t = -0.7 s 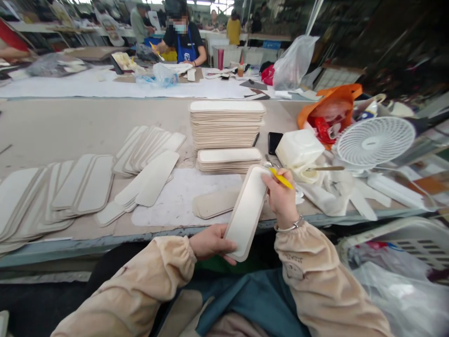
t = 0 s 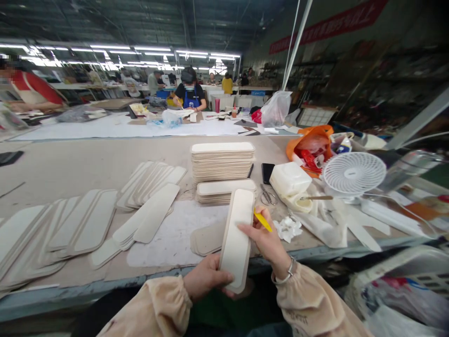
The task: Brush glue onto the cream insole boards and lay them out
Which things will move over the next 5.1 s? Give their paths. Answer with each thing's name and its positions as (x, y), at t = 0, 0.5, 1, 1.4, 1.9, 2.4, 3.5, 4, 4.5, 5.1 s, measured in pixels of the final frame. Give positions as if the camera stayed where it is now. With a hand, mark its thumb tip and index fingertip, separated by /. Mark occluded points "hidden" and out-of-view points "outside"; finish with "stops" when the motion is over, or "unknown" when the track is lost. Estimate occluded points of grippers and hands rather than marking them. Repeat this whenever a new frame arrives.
yellow-handled glue brush: (262, 220) (277, 210) (276, 209) (277, 209) (278, 197) (264, 182) (325, 205) (334, 207) (283, 216) (219, 227)
cream layered insole board: (237, 241) (246, 252) (246, 252) (247, 251) (232, 213) (226, 187) stops
left hand: (238, 281)/(244, 269) (239, 297)/(247, 289) (241, 297)/(248, 288) (240, 296)/(248, 285) (207, 221)/(206, 223) (203, 182)/(198, 180) (202, 247)/(204, 225) (200, 245)/(206, 225) (198, 249)/(204, 216) (201, 249)/(202, 211)
right hand: (243, 225)/(256, 216) (261, 210)/(275, 209) (260, 210)/(274, 208) (260, 209)/(273, 207) (264, 196)/(276, 196) (252, 182)/(261, 181) (324, 197)/(318, 205) (333, 198)/(325, 209) unknown

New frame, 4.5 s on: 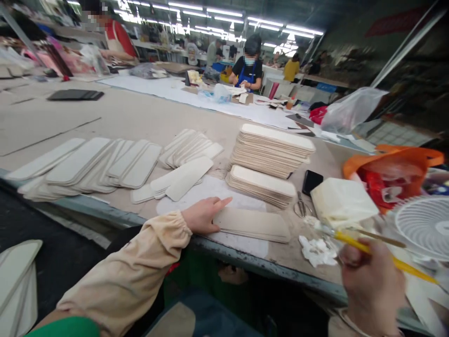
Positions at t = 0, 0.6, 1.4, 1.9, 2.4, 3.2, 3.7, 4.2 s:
yellow-handled glue brush: (326, 237) (246, 216) (305, 226) (258, 217) (251, 223) (319, 237) (332, 237) hidden
left hand: (217, 226)/(232, 198) (220, 228)/(232, 194) (220, 226)/(232, 194) (219, 227)/(232, 194) (219, 226)/(232, 195) (220, 224)/(234, 197) (219, 229)/(233, 199) (185, 188)/(181, 181)

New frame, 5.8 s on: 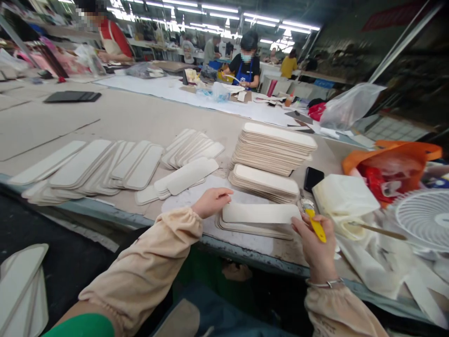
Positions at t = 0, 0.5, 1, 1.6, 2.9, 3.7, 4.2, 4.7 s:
yellow-handled glue brush: (314, 223) (310, 224) (307, 224) (308, 224) (302, 227) (302, 221) (326, 212) (312, 202)
beige insole backing board: (256, 227) (256, 227) (256, 227) (256, 227) (256, 227) (256, 223) (265, 218) (262, 231)
thin cream insole sheet: (261, 213) (261, 218) (258, 220) (257, 221) (254, 220) (255, 220) (262, 216) (260, 230)
left hand: (230, 199)/(234, 195) (221, 208)/(224, 203) (219, 227)/(228, 214) (220, 226)/(228, 218) (228, 221)/(230, 221) (223, 220)/(226, 221) (240, 211)/(242, 197) (255, 232)/(249, 233)
right hand: (293, 220)/(312, 219) (292, 223)/(310, 222) (288, 225)/(304, 222) (289, 226)/(301, 222) (290, 225)/(296, 224) (289, 224)/(296, 220) (302, 215)/(323, 215) (293, 198)/(309, 203)

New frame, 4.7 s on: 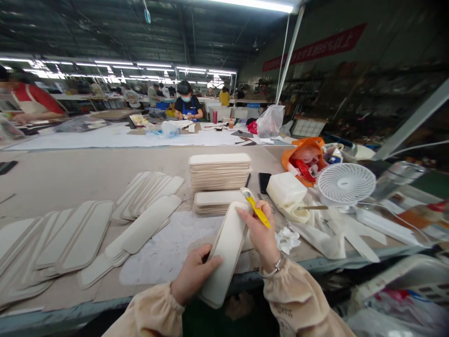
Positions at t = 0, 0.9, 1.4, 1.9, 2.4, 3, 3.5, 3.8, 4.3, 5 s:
yellow-handled glue brush: (257, 209) (267, 212) (265, 211) (267, 214) (274, 211) (277, 211) (268, 196) (259, 188) (270, 214) (219, 241)
beige insole backing board: (225, 255) (243, 261) (243, 259) (242, 264) (249, 259) (246, 260) (228, 205) (224, 197) (222, 200) (222, 200)
thin cream insole sheet: (227, 254) (243, 260) (243, 258) (242, 263) (249, 258) (246, 259) (228, 204) (224, 195) (221, 198) (221, 198)
left hand: (223, 257)/(221, 260) (242, 288)/(249, 281) (245, 291)/(250, 280) (246, 294)/(250, 278) (241, 292)/(250, 275) (235, 290)/(244, 276) (203, 205)/(198, 199) (201, 189)/(195, 184) (204, 266)/(199, 235) (204, 266)/(200, 245)
right hand: (242, 211)/(256, 210) (255, 213)/(266, 212) (253, 215)/(266, 212) (254, 217)/(266, 214) (263, 212)/(274, 211) (267, 211)/(276, 210) (255, 194)/(264, 193) (250, 189)/(256, 188) (267, 210)/(263, 212) (215, 236)/(217, 243)

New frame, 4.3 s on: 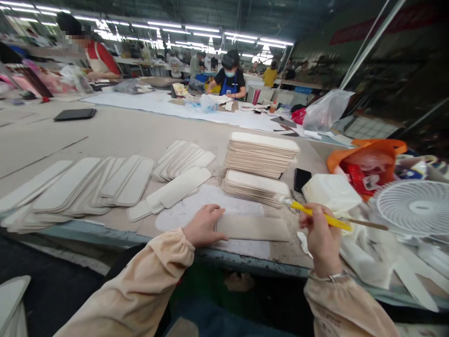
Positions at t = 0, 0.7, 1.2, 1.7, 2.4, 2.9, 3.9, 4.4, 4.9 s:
yellow-handled glue brush: (314, 213) (246, 221) (297, 224) (286, 226) (269, 228) (308, 230) (288, 219) (299, 216) (314, 216)
thin cream insole sheet: (185, 186) (185, 186) (185, 186) (185, 186) (185, 186) (185, 186) (185, 186) (185, 185) (253, 216)
left hand: (226, 238)/(225, 210) (225, 238)/(223, 219) (225, 237)/(224, 220) (225, 239)/(223, 220) (224, 239)/(224, 220) (224, 237)/(223, 220) (214, 212)/(210, 198) (177, 191)/(174, 190) (234, 214)/(232, 218)
right hand: (313, 207)/(304, 208) (244, 216)/(243, 223) (292, 218)/(291, 226) unknown

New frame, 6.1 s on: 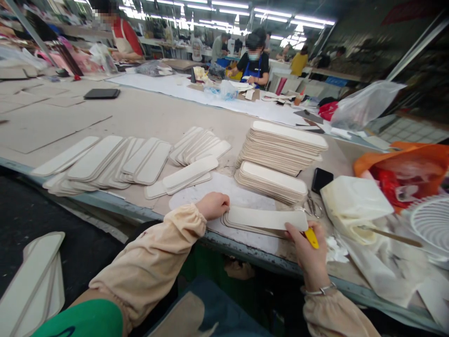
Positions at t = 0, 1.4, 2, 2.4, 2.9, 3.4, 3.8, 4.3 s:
yellow-handled glue brush: (309, 233) (311, 228) (292, 231) (309, 230) (320, 231) (348, 224) (352, 224) (352, 223)
beige insole backing board: (260, 228) (260, 228) (260, 228) (265, 224) (272, 225) (294, 225) (299, 234) (297, 235)
thin cream insole sheet: (267, 219) (259, 221) (253, 219) (257, 220) (262, 221) (278, 221) (282, 230) (284, 232)
left hand: (228, 208)/(228, 210) (229, 210)/(231, 204) (229, 210)/(231, 204) (229, 210)/(231, 207) (235, 210)/(233, 208) (255, 227)/(243, 219) (259, 242)/(253, 235) (263, 247)/(259, 252)
right hand: (288, 224)/(304, 225) (297, 229)/(300, 228) (279, 234)/(285, 232) (295, 231)/(302, 230) (303, 229)/(313, 230) (332, 215)/(346, 224) (337, 216)/(350, 224) (336, 217)/(350, 224)

